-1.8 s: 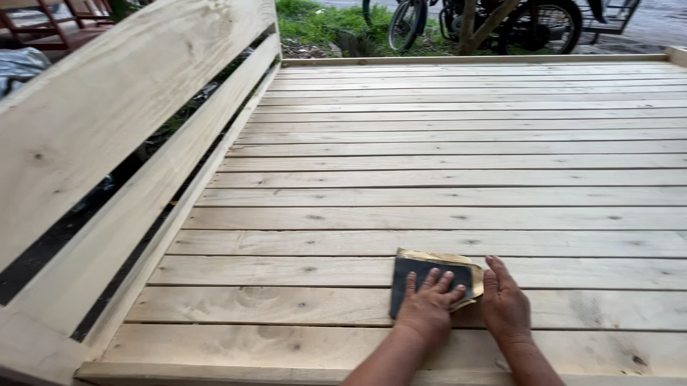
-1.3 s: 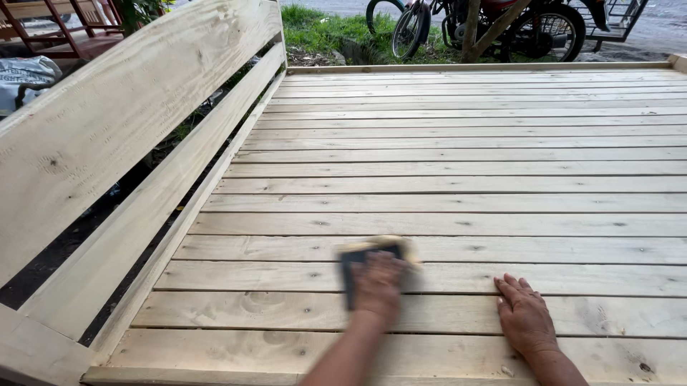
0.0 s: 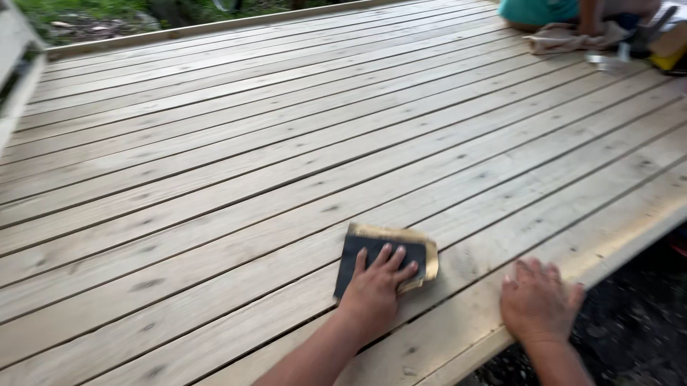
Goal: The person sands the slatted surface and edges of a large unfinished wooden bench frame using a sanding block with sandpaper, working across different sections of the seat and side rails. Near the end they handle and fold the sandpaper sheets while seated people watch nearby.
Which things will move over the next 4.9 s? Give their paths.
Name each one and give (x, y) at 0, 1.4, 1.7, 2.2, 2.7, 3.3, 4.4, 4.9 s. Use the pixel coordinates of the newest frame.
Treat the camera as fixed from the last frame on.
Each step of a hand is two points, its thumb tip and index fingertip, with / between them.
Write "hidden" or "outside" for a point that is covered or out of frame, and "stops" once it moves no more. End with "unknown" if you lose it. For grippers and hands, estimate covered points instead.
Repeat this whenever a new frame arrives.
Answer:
folded black sandpaper sheet: (379, 267) (453, 246) (440, 252) (434, 290) (415, 272) (461, 205) (476, 227) (437, 316)
stack of tan-backed sandpaper sheets: (390, 262) (463, 243) (449, 249) (444, 289) (426, 271) (470, 204) (484, 227) (446, 316)
left hand: (396, 292)/(414, 266) (464, 270)/(490, 242) (449, 279)/(471, 249) (447, 332)/(468, 308) (415, 302)/(451, 281) (479, 229)/(490, 213) (489, 257)/(508, 232) (448, 342)/(474, 340)
right hand: (509, 277)/(521, 257) (506, 264)/(524, 250) (516, 262)/(525, 248) (534, 265)/(541, 245) (505, 266)/(515, 248) (491, 295)/(501, 269) (494, 284)/(520, 264) (609, 307)/(625, 312)

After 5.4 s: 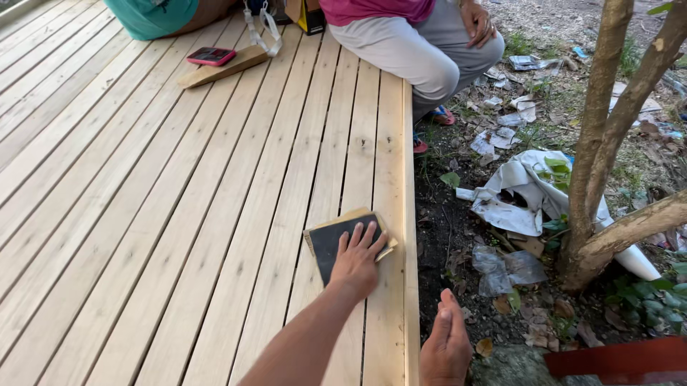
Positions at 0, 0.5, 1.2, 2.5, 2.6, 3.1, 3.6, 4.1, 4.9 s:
folded black sandpaper sheet: (346, 247) (360, 253) (363, 241) (358, 309) (358, 303) (361, 247) (366, 196) (370, 169) (366, 206)
stack of tan-backed sandpaper sheets: (350, 243) (366, 249) (368, 239) (359, 303) (359, 297) (363, 243) (370, 193) (373, 166) (369, 203)
left hand: (370, 263)/(384, 234) (385, 267)/(395, 241) (383, 263)/(395, 234) (398, 316)/(402, 300) (395, 319)/(403, 300) (396, 265)/(397, 232) (391, 208)/(398, 184) (394, 173)/(400, 153) (390, 215)/(396, 194)
right hand: (448, 305)/(449, 290) (419, 298)/(420, 278) (421, 296)/(423, 276) (416, 276)/(414, 261) (414, 264)/(411, 251) (413, 239)/(423, 222) (408, 240)/(413, 224) (408, 243)/(415, 228) (413, 248)/(416, 231)

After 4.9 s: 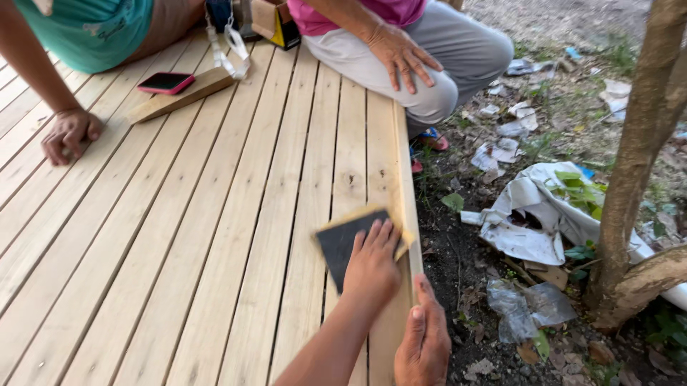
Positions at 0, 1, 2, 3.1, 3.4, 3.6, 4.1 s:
folded black sandpaper sheet: (357, 248) (377, 248) (374, 317) (386, 370) outside outside outside
stack of tan-backed sandpaper sheets: (362, 244) (381, 243) (378, 312) (394, 366) outside outside outside
left hand: (388, 258)/(393, 231) (415, 248)/(413, 219) (415, 319)/(401, 279) outside/(438, 369) outside outside outside
right hand: (420, 310)/(421, 284) (441, 303)/(443, 276) outside/(470, 371) outside outside outside outside/(453, 377)

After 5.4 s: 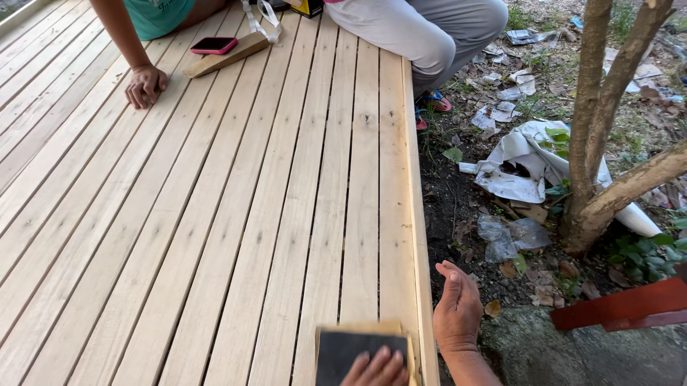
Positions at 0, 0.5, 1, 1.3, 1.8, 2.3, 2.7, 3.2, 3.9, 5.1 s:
folded black sandpaper sheet: (362, 359) (370, 294) (358, 252) (344, 325) (319, 336) (296, 259) (299, 218) (303, 234) (312, 203) (303, 161)
stack of tan-backed sandpaper sheets: (366, 354) (376, 291) (363, 248) (350, 322) (325, 330) (302, 254) (303, 214) (308, 229) (317, 199) (306, 160)
left hand: (395, 373)/(409, 350) (391, 315)/(409, 287) (385, 264)/(397, 238) (362, 352)/(383, 318) (350, 357)/(361, 318) (328, 265)/(329, 235) (333, 224)/(333, 200) (336, 249)/(335, 218) (344, 212)/(343, 185) (331, 165)/(328, 147)
right hand: (455, 271)/(440, 267) (445, 275)/(431, 270) (423, 286)/(420, 259) (401, 286)/(397, 260) (389, 286)/(384, 259) (378, 263)/(374, 245) (378, 260)/(372, 247) (374, 264)/(367, 253) (385, 262)/(376, 254) (393, 270)/(381, 266)

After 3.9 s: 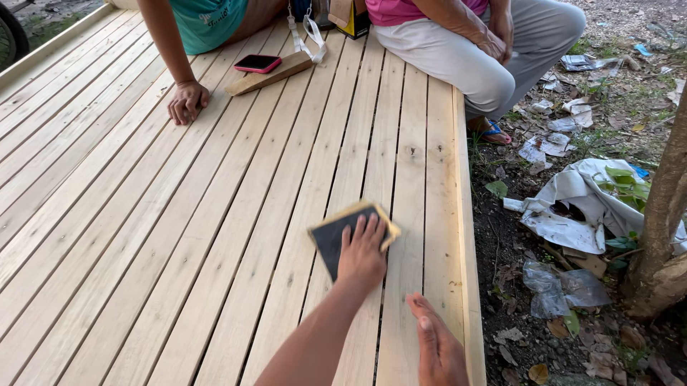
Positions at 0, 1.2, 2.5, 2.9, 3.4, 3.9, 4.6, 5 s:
folded black sandpaper sheet: (349, 241) (341, 190) (331, 254) (341, 256) stops
stack of tan-backed sandpaper sheets: (354, 238) (344, 189) (334, 257) (342, 263) stops
left hand: (380, 249)/(381, 219) (368, 194)/(365, 173) (397, 256)/(367, 226) (360, 193)/(359, 181) (364, 183)/(360, 180) (364, 184)/(366, 180) (376, 181)/(375, 176) (376, 190)/(377, 182)
right hand: (426, 317)/(413, 302) (430, 320)/(416, 311) (413, 316)/(409, 307) (409, 315)/(405, 307) (392, 293)/(391, 271) (390, 268)/(390, 255) (391, 272)/(391, 261) (391, 273)/(391, 261)

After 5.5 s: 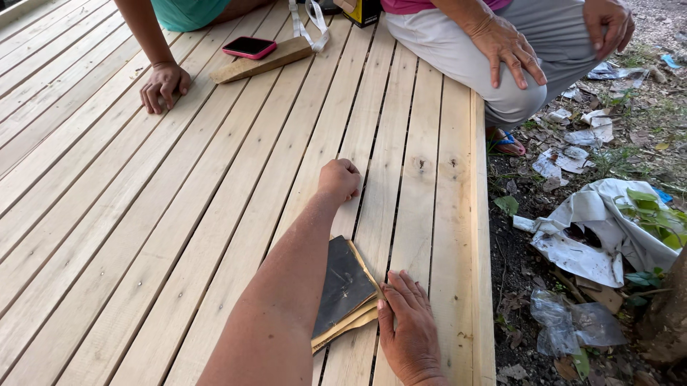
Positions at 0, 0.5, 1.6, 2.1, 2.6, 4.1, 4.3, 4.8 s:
folded black sandpaper sheet: (332, 285) (332, 285) (332, 285) (332, 285) (332, 285) (323, 289) (329, 284) (314, 220)
left hand: (354, 178)/(357, 177) (369, 186)/(369, 182) (376, 184)/(377, 178) (359, 188)/(361, 181) (366, 184)/(363, 175) (335, 261)/(330, 242) (345, 247)/(344, 234) (354, 216)/(359, 216)

